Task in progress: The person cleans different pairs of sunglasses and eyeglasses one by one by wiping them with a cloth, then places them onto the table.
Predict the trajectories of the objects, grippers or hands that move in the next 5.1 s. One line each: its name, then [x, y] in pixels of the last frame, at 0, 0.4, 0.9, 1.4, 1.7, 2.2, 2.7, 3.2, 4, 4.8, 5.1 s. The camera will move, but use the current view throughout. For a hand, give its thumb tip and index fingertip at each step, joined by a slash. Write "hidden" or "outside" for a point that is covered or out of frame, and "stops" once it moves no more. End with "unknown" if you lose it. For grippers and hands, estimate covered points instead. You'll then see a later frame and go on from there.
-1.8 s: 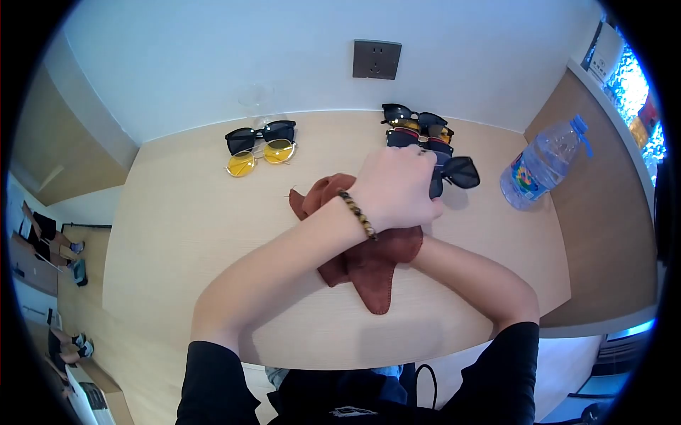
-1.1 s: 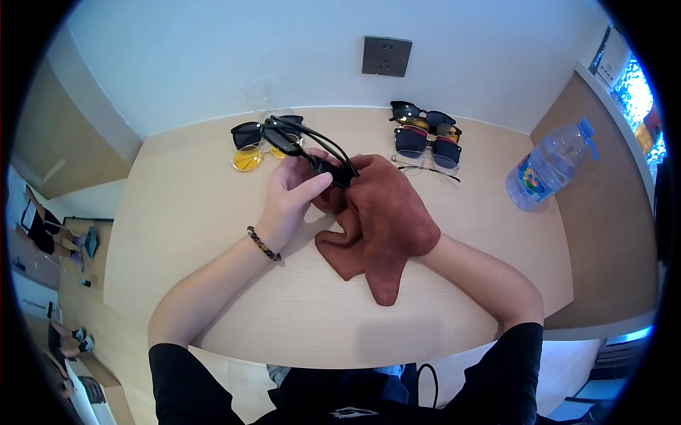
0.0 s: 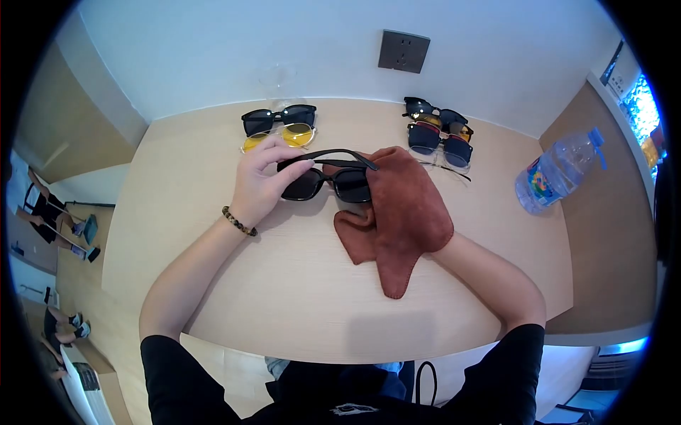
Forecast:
black thick-framed sunglasses: [328, 181] [315, 188] [322, 186] [327, 172] [317, 158] [346, 245] [357, 260] [346, 220] [331, 192] [336, 213] [338, 216]
reddish-brown cleaning cloth: [401, 215] [389, 226] [395, 222] [399, 215] [400, 206] [386, 226] [384, 229] [395, 219] [401, 228] [399, 218] [401, 212]
left hand: [306, 166]/[304, 157] [277, 138]/[281, 138] [272, 136]/[283, 142] [278, 136]/[286, 135] [267, 129]/[275, 123] [332, 182]/[337, 170] [342, 195]/[347, 183] [315, 157]/[323, 148] [293, 143]/[299, 144] [318, 171]/[326, 179] [320, 173]/[325, 183]
right hand: [362, 212]/[348, 177] [353, 218]/[347, 186] [360, 181]/[359, 170] [366, 226]/[382, 179] [376, 218]/[394, 174] [370, 268]/[342, 241] [340, 230]/[335, 223] [351, 218]/[357, 217] [369, 179]/[348, 179] [375, 187]/[376, 176] [372, 170]/[366, 171]

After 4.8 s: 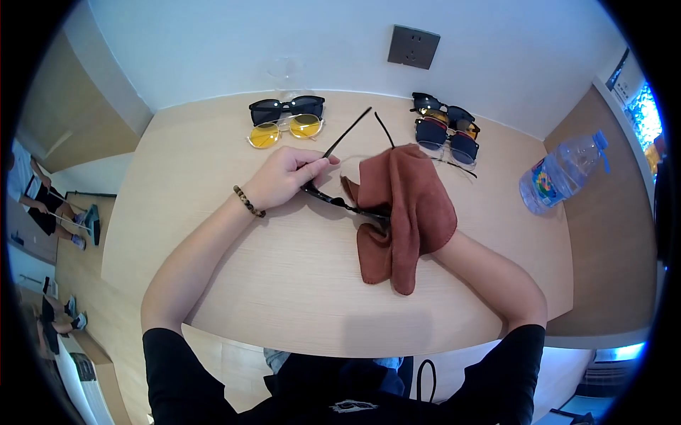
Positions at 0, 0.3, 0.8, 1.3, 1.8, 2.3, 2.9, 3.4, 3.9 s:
black thick-framed sunglasses: [343, 204] [344, 208] [338, 171] [351, 166] [359, 169] [350, 178] [328, 157] [335, 175] [356, 173]
left hand: [325, 161]/[332, 171] [327, 164]/[332, 175] [303, 132]/[314, 141] [304, 133]/[317, 124] [317, 148]/[329, 139] [323, 166]/[342, 155] [298, 130]/[309, 141] [301, 136]/[314, 134] [346, 184]/[360, 145]
right hand: [383, 178]/[384, 169] [380, 162]/[374, 163] [375, 183]/[381, 177] [382, 167]/[365, 156] [402, 140]/[375, 152] [399, 153]/[365, 163] [380, 158]/[367, 152] [358, 174]/[367, 187] [369, 186]/[378, 171]

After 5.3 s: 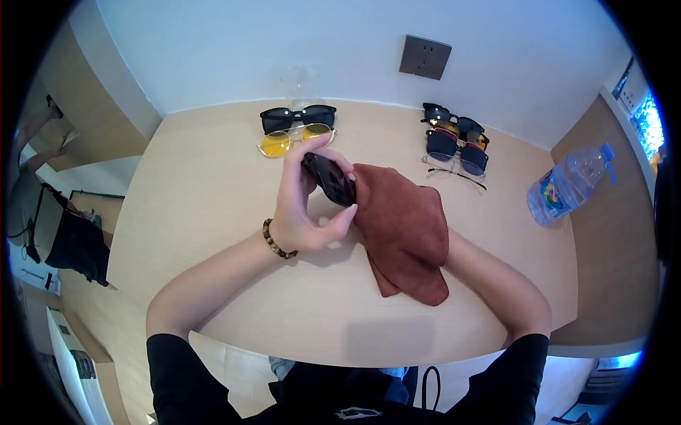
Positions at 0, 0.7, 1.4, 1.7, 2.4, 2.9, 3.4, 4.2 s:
black thick-framed sunglasses: [332, 181] [341, 170] [302, 155] [306, 158] [290, 164] stops
clear wire-framed eyeglasses: [454, 172] [454, 172] [454, 172] [454, 172] [454, 172] [445, 176] [406, 131] [390, 166]
reddish-brown cleaning cloth: [403, 226] [409, 218] [412, 220] [414, 220] [421, 239] [421, 239] [425, 226] [419, 225]
left hand: [350, 209]/[330, 137] [319, 187]/[325, 145] [281, 172]/[281, 139] [289, 175]/[298, 137] [443, 175]/[447, 148] [426, 175]/[434, 160] [391, 147]/[393, 128] [385, 160]/[391, 157]
right hand: [357, 201]/[359, 200] [379, 192]/[380, 180] [385, 199]/[376, 177] [382, 200]/[374, 173] [396, 244]/[397, 228] [403, 243]/[397, 232] [396, 214]/[399, 199] [385, 202]/[383, 194]

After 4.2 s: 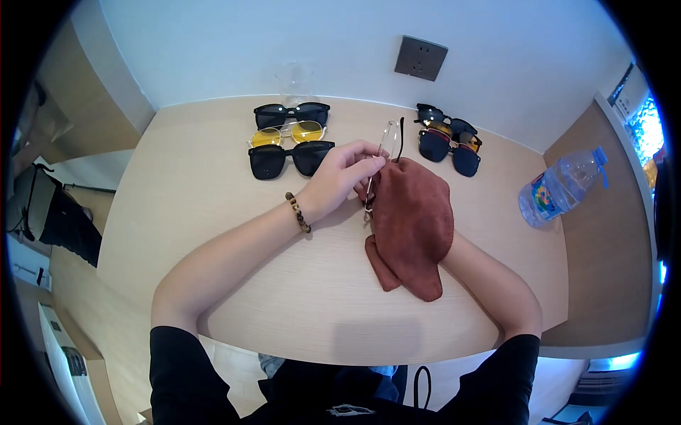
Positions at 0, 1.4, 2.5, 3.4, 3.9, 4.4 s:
clear wire-framed eyeglasses: [383, 165] [371, 152] [391, 158] [375, 148] [360, 200] [380, 180]
reddish-brown cleaning cloth: [411, 223] [415, 215] [420, 212] [419, 218] [405, 221] [415, 219]
left hand: [379, 158]/[384, 156] [359, 141]/[357, 121] [361, 150]/[384, 131] [334, 117]/[357, 137] [363, 139]/[377, 158] [369, 148]/[381, 141]
right hand: [377, 199]/[376, 191] [405, 161]/[403, 143] [404, 167]/[405, 162] [400, 165]/[400, 159] [378, 219]/[373, 214] [387, 194]/[379, 172]

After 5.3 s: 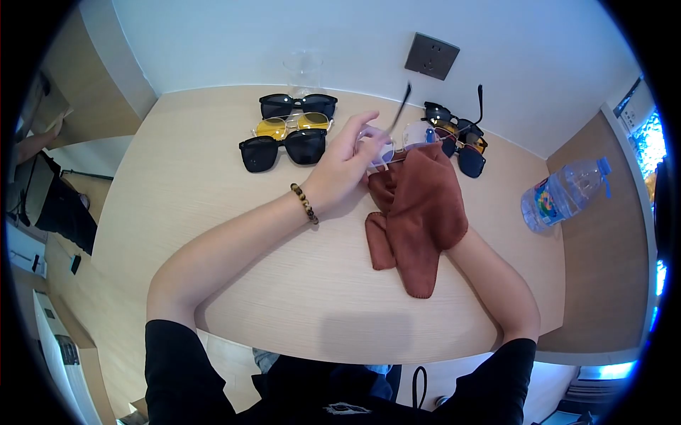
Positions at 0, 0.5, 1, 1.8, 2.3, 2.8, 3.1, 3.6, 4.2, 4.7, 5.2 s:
clear wire-framed eyeglasses: [400, 147] [401, 161] [397, 174] [397, 176] [399, 165] [399, 167] [398, 159] [395, 164] [391, 156] [391, 155] [397, 151]
left hand: [382, 138]/[382, 118] [395, 183]/[395, 159] [394, 196]/[395, 175] [395, 198]/[397, 174] [394, 186]/[397, 165] [394, 191]/[394, 171] [395, 184]/[394, 163] [394, 192]/[392, 172] [388, 179]/[387, 160] [389, 173]/[393, 142] [396, 177]/[394, 142]
right hand: [410, 159]/[398, 150] [412, 158]/[407, 158] [438, 152]/[411, 162] [450, 145]/[419, 162] [448, 144]/[415, 150] [402, 168]/[405, 143] [412, 155]/[407, 141] [413, 148]/[406, 145] [420, 149]/[414, 143] [424, 146]/[412, 153] [406, 160]/[415, 161]

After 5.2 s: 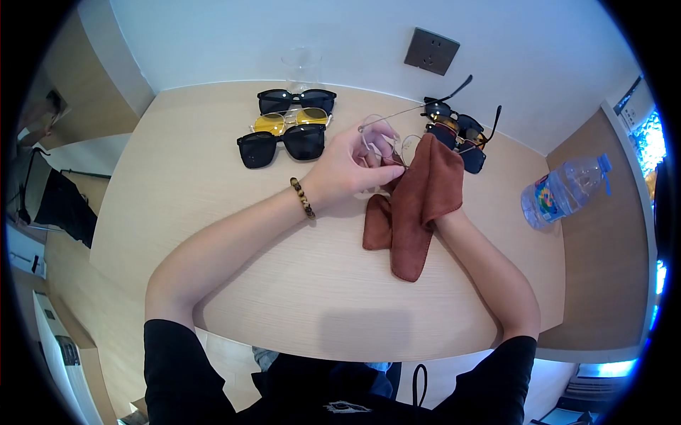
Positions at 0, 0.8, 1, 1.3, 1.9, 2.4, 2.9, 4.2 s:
clear wire-framed eyeglasses: [397, 147] [373, 112] [371, 108] [357, 98] [415, 143] [380, 138] [396, 155] [397, 181]
reddish-brown cleaning cloth: [420, 199] [412, 208] [415, 206] [420, 196] [418, 200] [424, 194] [413, 208] [434, 212]
left hand: [396, 172]/[394, 137] [387, 135]/[389, 126] [383, 132]/[387, 124] [362, 113]/[375, 112] [390, 149]/[398, 168] [369, 122]/[388, 154] [391, 145]/[390, 177] [374, 183]/[392, 156]
right hand: [406, 155]/[416, 156] [392, 168]/[395, 165] [400, 161]/[403, 166] [436, 137]/[423, 154] [438, 137]/[423, 148] [445, 134]/[429, 146] [394, 180]/[407, 173] [418, 162]/[417, 166]

